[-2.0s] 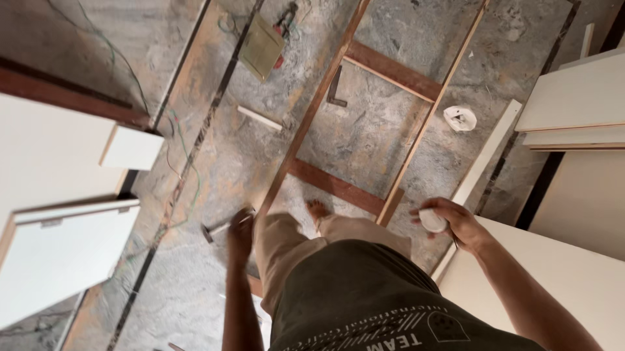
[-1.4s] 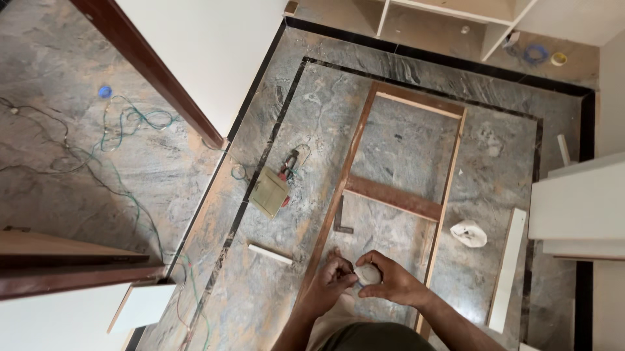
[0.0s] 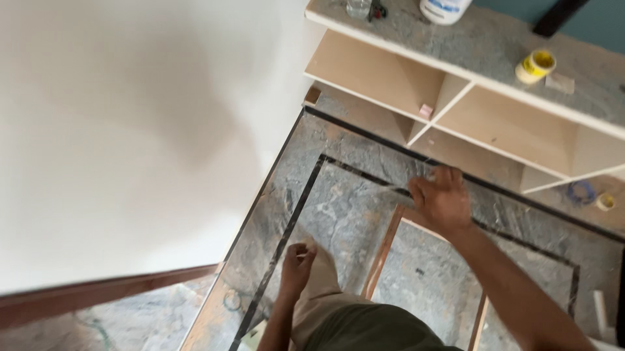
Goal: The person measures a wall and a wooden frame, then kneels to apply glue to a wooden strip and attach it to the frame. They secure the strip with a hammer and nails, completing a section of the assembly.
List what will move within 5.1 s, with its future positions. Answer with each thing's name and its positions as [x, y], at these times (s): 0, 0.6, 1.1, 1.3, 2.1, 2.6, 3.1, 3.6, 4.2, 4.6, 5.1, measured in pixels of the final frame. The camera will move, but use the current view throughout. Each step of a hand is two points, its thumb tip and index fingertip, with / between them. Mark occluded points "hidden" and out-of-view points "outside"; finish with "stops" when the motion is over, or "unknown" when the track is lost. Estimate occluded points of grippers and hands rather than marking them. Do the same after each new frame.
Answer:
small white and blue tape measure: [422, 193] [341, 0] outside outside outside [339, 78] [294, 205] outside outside outside outside
left hand: [314, 248]/[306, 245] [294, 197]/[299, 203] [350, 194]/[353, 199] [361, 190]/[364, 195] [368, 191]/[372, 196] [351, 201]/[352, 203] [422, 333]/[428, 325] outside outside outside outside
right hand: [414, 188]/[417, 186] [340, 6]/[344, 4] outside outside outside [337, 91]/[339, 87] [299, 218]/[297, 211] outside outside outside outside

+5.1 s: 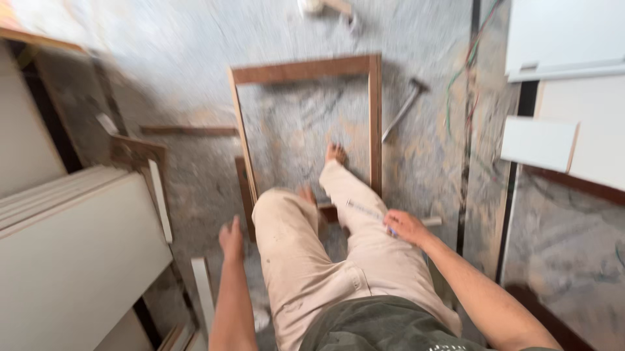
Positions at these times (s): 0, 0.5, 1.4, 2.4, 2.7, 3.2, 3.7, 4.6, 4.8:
small white and blue tape measure: [392, 227] [386, 189] [412, 112] [384, 72] [388, 73] [384, 69] [394, 61] [429, 48] [430, 54]
left hand: [237, 216]/[235, 222] [274, 116]/[261, 125] [278, 91]/[269, 100] [317, 71]/[302, 66] [319, 76]/[300, 71] [319, 77]/[296, 73] [329, 67]/[308, 54] [318, 53]/[309, 50] [309, 57]/[296, 64]
right hand: [385, 221]/[385, 226] [389, 180]/[393, 175] [406, 107]/[410, 103] [375, 75]/[378, 72] [379, 75]/[379, 73] [375, 71]/[374, 70] [382, 67]/[389, 58] [418, 50]/[421, 50] [421, 53]/[423, 53]

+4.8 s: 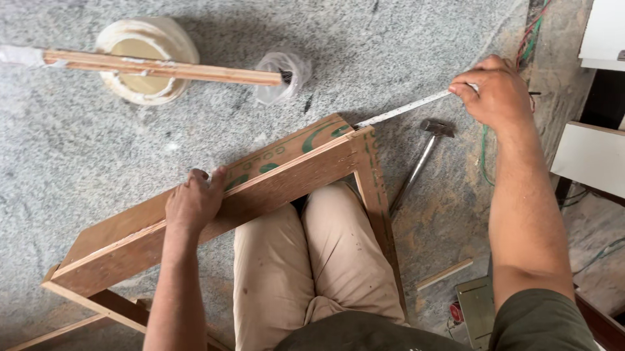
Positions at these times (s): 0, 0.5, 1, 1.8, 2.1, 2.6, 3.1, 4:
small white and blue tape measure: [474, 89] [470, 89] [467, 88] [389, 129] [389, 129] [389, 124] [386, 117] [438, 94]
left hand: [220, 167]/[199, 178] [222, 170]/[198, 174] [223, 170]/[206, 173] [222, 223]/[206, 201] [220, 220]/[201, 208] [222, 222]/[194, 212] [218, 222]/[196, 217] [361, 103]/[354, 101]
right hand: [452, 89]/[456, 85] [449, 93]/[451, 86] [445, 90]/[448, 86] [375, 148]/[372, 129] [379, 149]/[371, 133] [382, 148]/[373, 139] [373, 144]/[368, 114] [416, 105]/[414, 97]

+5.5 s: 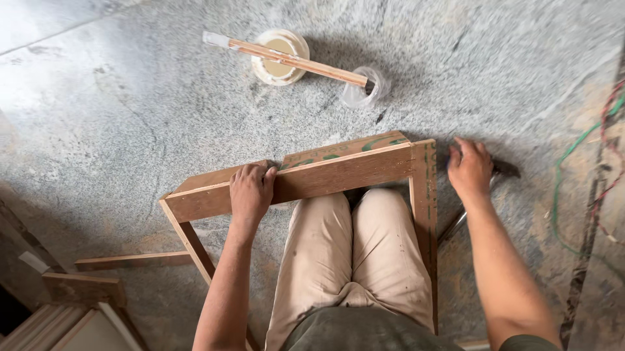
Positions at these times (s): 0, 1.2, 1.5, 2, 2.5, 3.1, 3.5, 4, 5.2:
plywood strip with green print and one white face: [344, 150] [333, 144] [338, 141] [332, 225] [299, 305] [263, 236] [264, 226] [260, 247] outside
wooden glue spreader stick with white tip: [287, 59] [287, 59] [287, 59] [287, 59] [287, 59] [257, 53] [280, 56] [272, 64] [322, 247]
left hand: [276, 166]/[266, 167] [287, 146]/[282, 149] [283, 141]/[280, 139] [274, 225]/[261, 213] [261, 299]/[259, 274] [241, 256]/[248, 244] [248, 253]/[254, 243] [246, 260]/[251, 247] outside
right hand: [449, 148]/[455, 136] [389, 124]/[395, 119] [403, 117]/[395, 110] [411, 195]/[409, 176] [381, 205]/[385, 179] [321, 67]/[306, 53] [343, 82]/[337, 71] [298, 70]/[303, 68] [378, 267]/[377, 244]

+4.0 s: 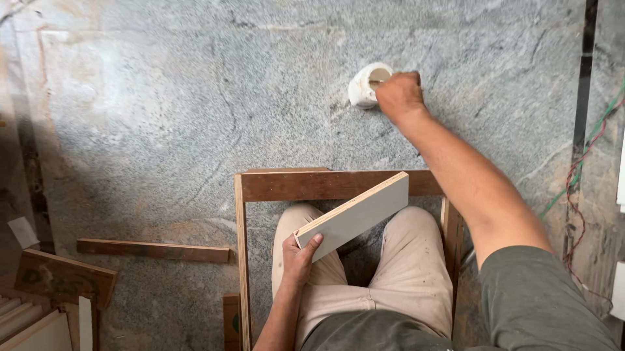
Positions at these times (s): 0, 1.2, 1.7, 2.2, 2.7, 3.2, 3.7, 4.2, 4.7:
plywood strip with green print and one white face: [353, 214] [344, 238] [358, 293] [354, 304] [353, 312] [355, 331] [352, 329] [357, 335] [362, 331]
wooden glue spreader stick with white tip: [381, 83] [443, 180] [444, 193] [439, 232] [424, 268] [405, 316] [390, 339] [404, 319] [406, 326]
left hand: [320, 237]/[319, 231] [326, 282]/[309, 268] [337, 328]/[322, 319] [338, 336]/[321, 330] [340, 342]/[321, 337] outside [333, 350]/[320, 350] outside outside
right hand: [392, 94]/[394, 94] [474, 223]/[469, 209] [472, 234]/[470, 218] [476, 272]/[480, 257] [465, 306]/[476, 302] [453, 350]/outside outside [450, 348]/[461, 350] outside

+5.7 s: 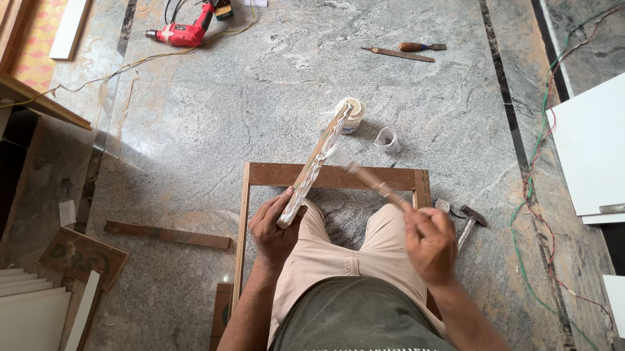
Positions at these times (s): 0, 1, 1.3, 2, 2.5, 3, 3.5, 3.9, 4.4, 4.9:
plywood strip with green print and one white face: [315, 164] [314, 162] [307, 162] [298, 155] [303, 160] [301, 159] [304, 165] [314, 170] stops
wooden glue spreader stick with white tip: [376, 184] [361, 181] [362, 196] [348, 214] [348, 197] [344, 218] [356, 186] [385, 140] [383, 147] [391, 140]
left hand: [305, 205]/[290, 189] [308, 204]/[292, 189] [303, 203]/[286, 188] [294, 197]/[280, 184] [297, 201]/[284, 188] [292, 200]/[280, 187] [298, 205]/[281, 190] [303, 213]/[286, 198] stops
right hand: [405, 215]/[409, 204] [395, 218]/[390, 203] [400, 223]/[397, 210] [392, 242]/[383, 227] [400, 226]/[387, 210] [394, 244]/[379, 228] [399, 216]/[391, 203] [416, 178]/[411, 163] [416, 180]/[410, 165] [415, 176]/[416, 164]

